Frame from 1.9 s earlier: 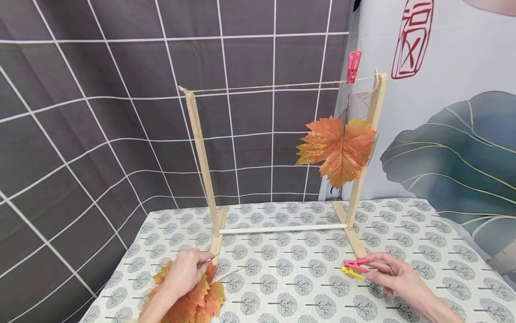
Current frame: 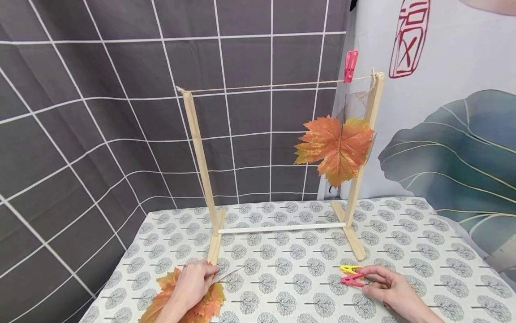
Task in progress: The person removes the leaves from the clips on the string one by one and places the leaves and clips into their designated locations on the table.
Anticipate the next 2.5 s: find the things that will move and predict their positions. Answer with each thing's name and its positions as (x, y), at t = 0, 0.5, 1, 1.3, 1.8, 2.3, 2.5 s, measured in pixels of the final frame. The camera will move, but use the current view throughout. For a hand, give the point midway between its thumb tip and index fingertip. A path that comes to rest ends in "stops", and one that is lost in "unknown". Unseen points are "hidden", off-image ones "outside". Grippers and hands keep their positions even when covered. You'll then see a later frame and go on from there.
orange maple leaf: (176, 300) (175, 300) (193, 299) stops
left hand: (219, 275) (219, 277) (225, 263) (246, 239) (290, 175) (316, 137) (324, 127)
right hand: (366, 283) (365, 283) (369, 265) (374, 236) (375, 169) (376, 118) (377, 103)

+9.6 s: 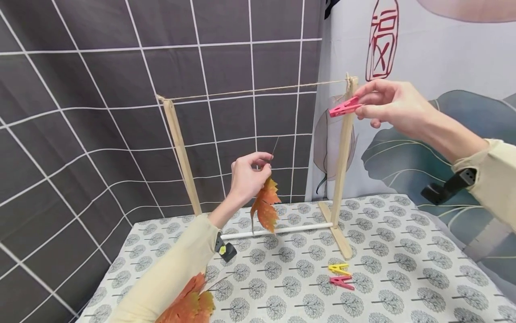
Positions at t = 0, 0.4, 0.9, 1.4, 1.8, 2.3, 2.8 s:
orange maple leaf: (265, 204) (256, 211) (246, 220) (237, 230) (229, 239) (221, 246) (209, 257)
pink clothespin: (345, 108) (349, 118) (351, 130) (353, 141) (354, 151) (355, 165) (354, 180)
left hand: (273, 162) (265, 169) (257, 179) (250, 188) (245, 197) (237, 204) (228, 214)
right hand: (361, 105) (365, 116) (366, 131) (368, 142) (369, 153) (370, 166) (368, 182)

